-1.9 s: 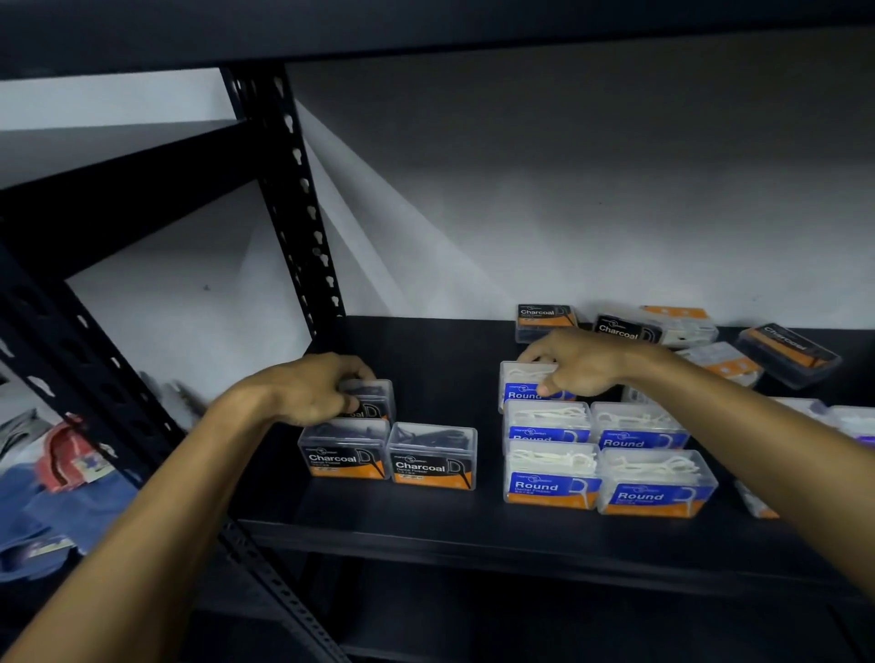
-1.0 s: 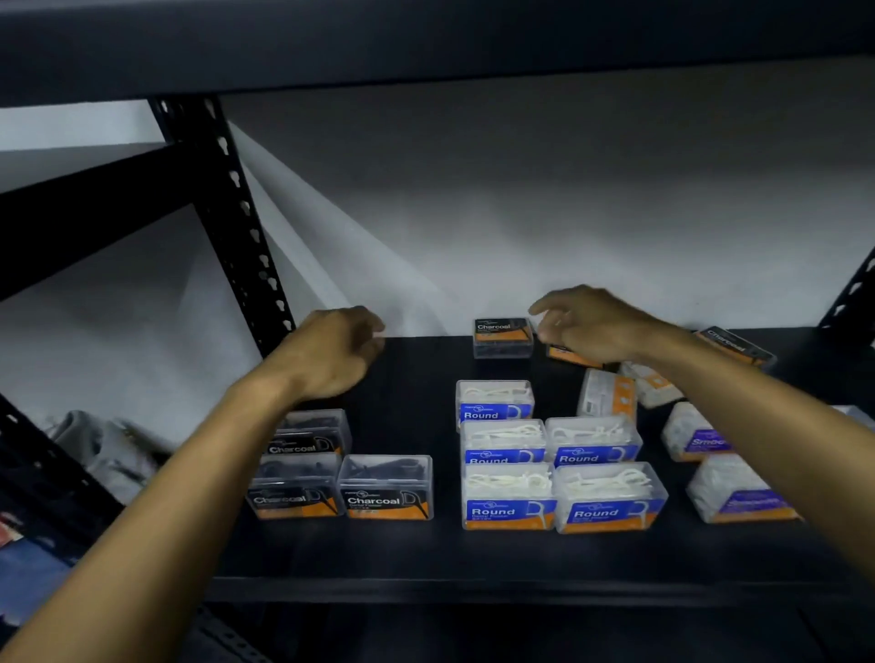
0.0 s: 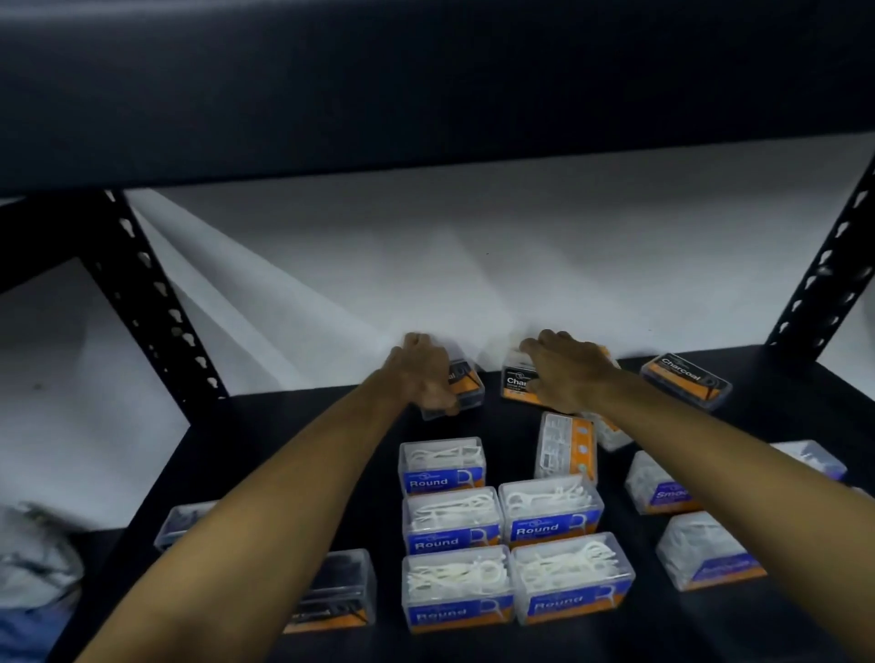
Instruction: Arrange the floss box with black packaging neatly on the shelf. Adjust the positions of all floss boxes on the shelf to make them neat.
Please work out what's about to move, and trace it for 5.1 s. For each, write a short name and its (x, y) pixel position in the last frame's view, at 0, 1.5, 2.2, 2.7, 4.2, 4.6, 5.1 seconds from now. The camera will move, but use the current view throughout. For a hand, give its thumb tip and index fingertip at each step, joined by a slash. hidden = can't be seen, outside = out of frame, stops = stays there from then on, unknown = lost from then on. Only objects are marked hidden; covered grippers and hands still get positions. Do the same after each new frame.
black Charcoal floss box: (455, 388) (215, 391) (244, 468) (254, 469) (231, 472) stops
black Charcoal floss box: (529, 379) (257, 506) (272, 546) (276, 544) (325, 524) stops
purple Smooth floss box: (566, 446) (566, 446) (566, 446) (566, 446) (566, 446) (572, 464) (547, 393)
purple Smooth floss box: (611, 433) (611, 433) (611, 433) (611, 433) (612, 424) (618, 389) (637, 359)
left hand: (455, 410)/(438, 364) (182, 366)/(204, 370) (232, 465)/(253, 444) (241, 474)/(260, 449) (579, 427)/(536, 357) (617, 458)/(557, 404) (560, 346)/(544, 372)
right hand: (532, 381)/(525, 346) (296, 483)/(289, 449) (300, 540)/(290, 490) (302, 535)/(293, 481) (628, 427)/(589, 384) (638, 412)/(602, 359) (629, 331)/(618, 355)

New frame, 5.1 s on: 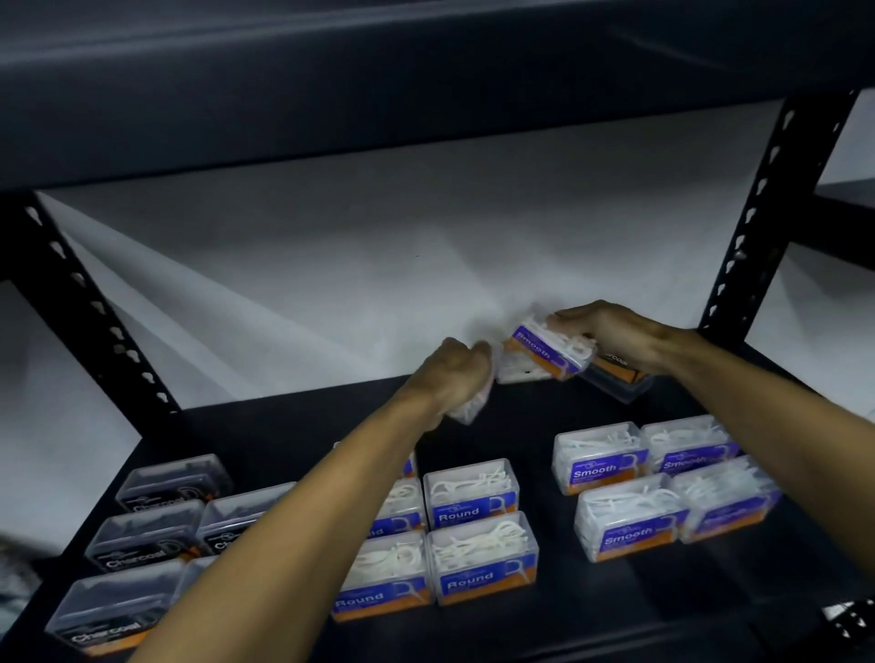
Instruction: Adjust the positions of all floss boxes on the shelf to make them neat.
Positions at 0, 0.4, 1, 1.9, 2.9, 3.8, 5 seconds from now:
black Charcoal floss box: (618, 376) (618, 376) (618, 376) (618, 376) (618, 376) (613, 363) (590, 319)
blue Round floss box: (520, 366) (520, 366) (520, 366) (520, 366) (520, 366) hidden (500, 298)
purple Smooth floss box: (474, 385) (441, 359) (449, 359) (583, 411) (580, 412) stops
purple Smooth floss box: (551, 347) (525, 344) (523, 349) (669, 392) (650, 403) stops
left hand: (482, 340)/(474, 365) (427, 320)/(445, 347) (449, 338)/(444, 329) (593, 413)/(586, 399) (594, 413)/(578, 383) (572, 348)/(517, 339) (480, 277)/(491, 284)
right hand: (544, 321)/(538, 345) (520, 298)/(510, 330) (512, 338)/(519, 332) (679, 396)/(664, 380) (659, 413)/(637, 391) (601, 365)/(631, 351) (576, 346)/(579, 300)

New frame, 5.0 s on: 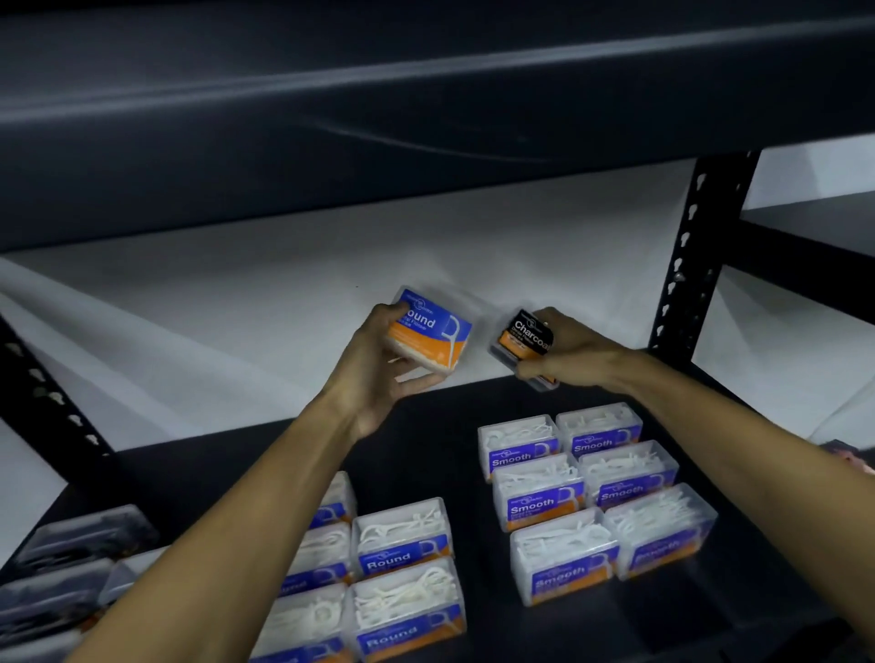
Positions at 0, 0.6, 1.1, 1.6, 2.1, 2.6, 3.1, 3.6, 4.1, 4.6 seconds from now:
black Charcoal floss box: (529, 347) (432, 385) (434, 395) (481, 385) (462, 395) (399, 390) (188, 476) (170, 515) (178, 516) (186, 516)
blue Round floss box: (429, 331) (297, 370) (314, 398) (400, 473) (395, 481) (381, 482) stops
left hand: (409, 310)/(424, 315) (265, 379)/(294, 368) (277, 403)/(287, 394) (385, 481)/(393, 446) (382, 494)/(391, 461) (312, 459)/(315, 417) (87, 553)/(96, 494) (84, 584)/(81, 520) (82, 585)/(80, 521) (112, 526)/(114, 472)
right hand: (514, 376)/(518, 328) (419, 421)/(417, 368) (421, 372)/(417, 361) (472, 372)/(467, 340) (460, 389)/(450, 356) (390, 387)/(382, 352) (162, 478)/(164, 442) (144, 528)/(148, 495) (148, 539)/(153, 494) (193, 489)/(201, 440)

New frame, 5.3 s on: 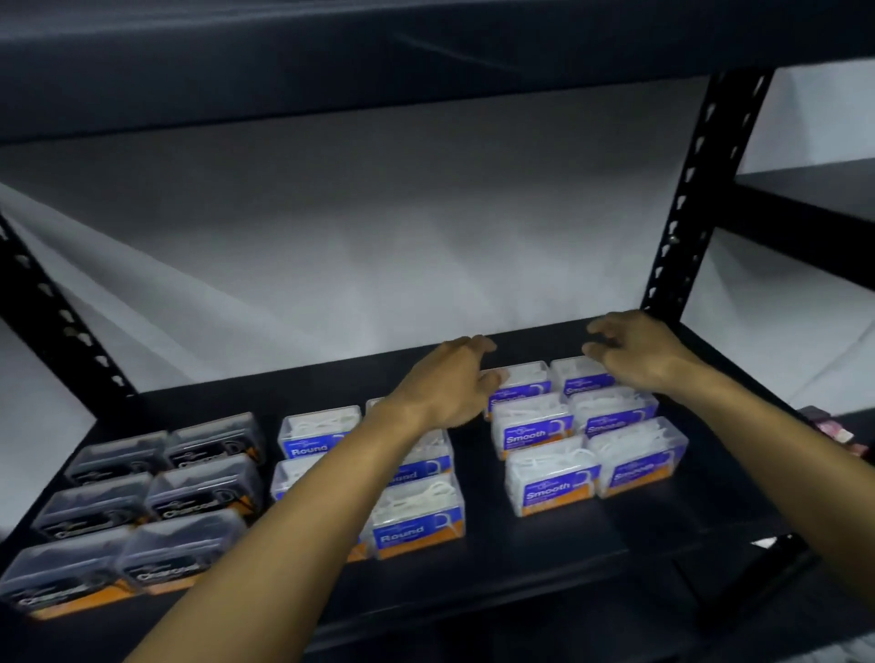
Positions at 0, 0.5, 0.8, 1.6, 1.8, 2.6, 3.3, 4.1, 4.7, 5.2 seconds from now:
purple Smooth floss box: (518, 383) (525, 380) (527, 379) (549, 373) stops
purple Smooth floss box: (533, 424) (533, 424) (533, 424) (541, 417) (539, 416) (542, 411) (545, 399) stops
purple Smooth floss box: (614, 410) (614, 410) (614, 410) (608, 406) (605, 404) (603, 400) (618, 387) stops
purple Smooth floss box: (552, 477) (552, 477) (552, 477) (552, 477) (552, 477) (552, 477) (557, 461) (547, 435) stops
purple Smooth floss box: (638, 457) (638, 457) (638, 457) (638, 457) (638, 457) (638, 457) (629, 452) (612, 426) stops
left hand: (507, 372)/(495, 338) (519, 381)/(515, 361) (520, 382)/(516, 359) (541, 422)/(534, 381) (541, 422)/(530, 382) (542, 402)/(527, 364) (545, 524)/(551, 450) (537, 487)/(539, 427) (540, 486)/(539, 421) (555, 454)/(466, 383)
right hand: (580, 347)/(584, 329) (578, 366)/(585, 347) (576, 364)/(582, 343) (608, 400)/(631, 412) (604, 394)/(625, 407) (611, 378)/(627, 393) (624, 479)/(633, 424) (602, 455)/(623, 392) (601, 456)/(623, 389) (629, 439)/(632, 353)

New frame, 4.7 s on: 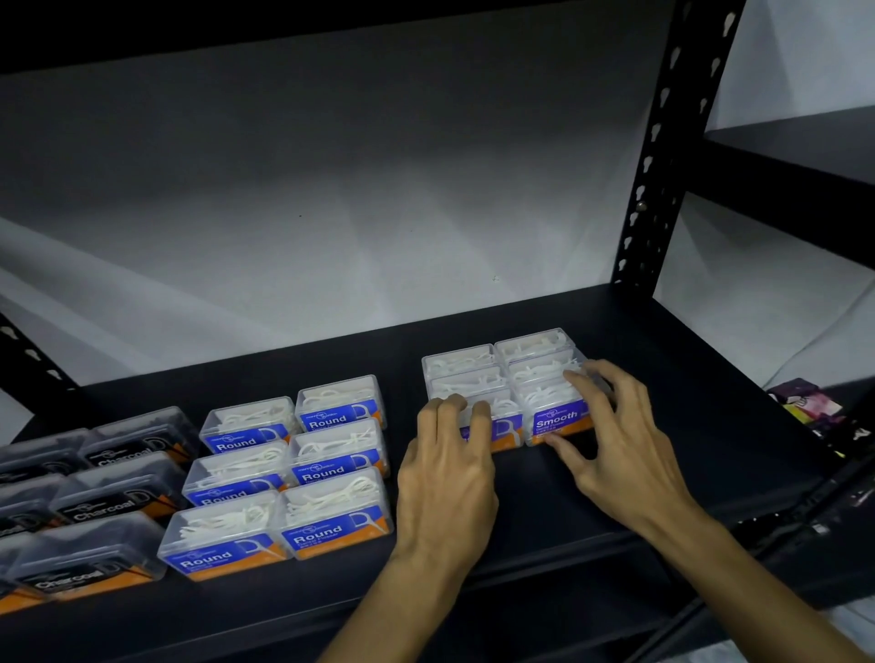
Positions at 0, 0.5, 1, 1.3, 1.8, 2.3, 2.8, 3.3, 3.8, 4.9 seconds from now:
blue Round floss box: (249, 424) (249, 424) (249, 424) (249, 424) (249, 424) (249, 424) (249, 424) (249, 424) hidden (231, 426)
purple Smooth floss box: (461, 362) (461, 362) (461, 361) (461, 361) (466, 374) (465, 375) (464, 375) (466, 375) (437, 379) (437, 379)
purple Smooth floss box: (535, 346) (535, 346) (534, 346) (534, 346) (544, 361) (542, 360) (541, 359) (543, 359) (560, 356) (560, 356)
purple Smooth floss box: (468, 384) (468, 384) (469, 384) (469, 384) (474, 401) (473, 401) (472, 402) (473, 401) (398, 420) (398, 420)
purple Smooth floss box: (544, 369) (544, 369) (547, 368) (545, 367) (555, 387) (555, 385) (554, 384) (556, 384) (581, 378) (581, 378)
purple Smooth floss box: (487, 422) (484, 422) (483, 422) (482, 421) (489, 441) (490, 440) (489, 440) (490, 440) (476, 447) (476, 447)
purple Smooth floss box: (561, 410) (565, 411) (565, 409) (562, 407) (573, 427) (574, 427) (575, 427) (576, 426) (600, 416) (600, 416)
left hand: (481, 476)/(476, 409) (494, 443)/(405, 369) (498, 435)/(453, 366) (497, 432)/(459, 368) (498, 459)/(463, 386) (500, 463)/(459, 383) (502, 464)/(452, 385) (487, 459)/(416, 377) (326, 362)/(325, 327) (260, 424)/(278, 400)
right hand: (546, 443)/(569, 372) (572, 426)/(584, 332) (573, 426)/(562, 346) (570, 427)/(560, 345) (584, 448)/(573, 360) (582, 446)/(574, 359) (581, 449)/(571, 365) (579, 450)/(586, 347) (429, 368)/(405, 328) (337, 396)/(329, 386)

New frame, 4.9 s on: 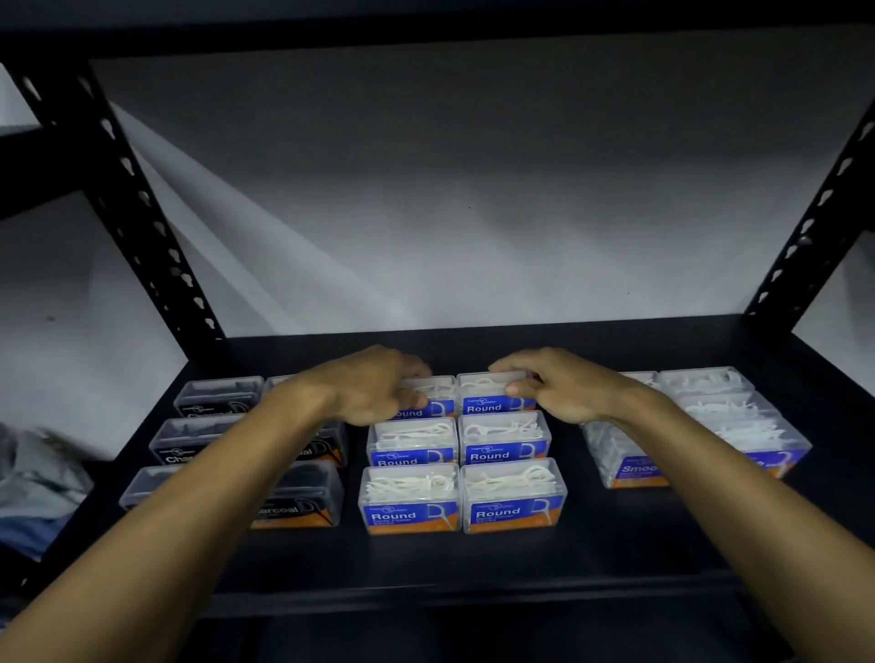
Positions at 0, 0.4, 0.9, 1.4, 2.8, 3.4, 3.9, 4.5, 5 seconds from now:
blue Round floss box: (413, 442) (413, 442) (423, 440) (423, 432) (416, 416) stops
blue Round floss box: (505, 436) (505, 436) (503, 439) (503, 431) (500, 414) stops
blue Round floss box: (410, 499) (410, 499) (410, 499) (410, 499) (421, 475) (419, 458) stops
blue Round floss box: (513, 496) (513, 496) (513, 496) (513, 496) (508, 473) (507, 457) stops
left hand: (428, 399)/(435, 379) (428, 400)/(433, 354) (422, 447)/(436, 402) (427, 431)/(433, 388) (400, 537)/(408, 463) (403, 521)/(409, 452) (411, 519)/(406, 436) (409, 465)/(357, 373) (411, 468)/(395, 416)
right hand: (503, 385)/(487, 373) (506, 382)/(488, 347) (507, 442)/(483, 400) (509, 429)/(493, 390) (511, 509)/(518, 449) (509, 491)/(523, 431) (506, 490)/(532, 417) (510, 472)/(546, 379) (508, 477)/(514, 393)

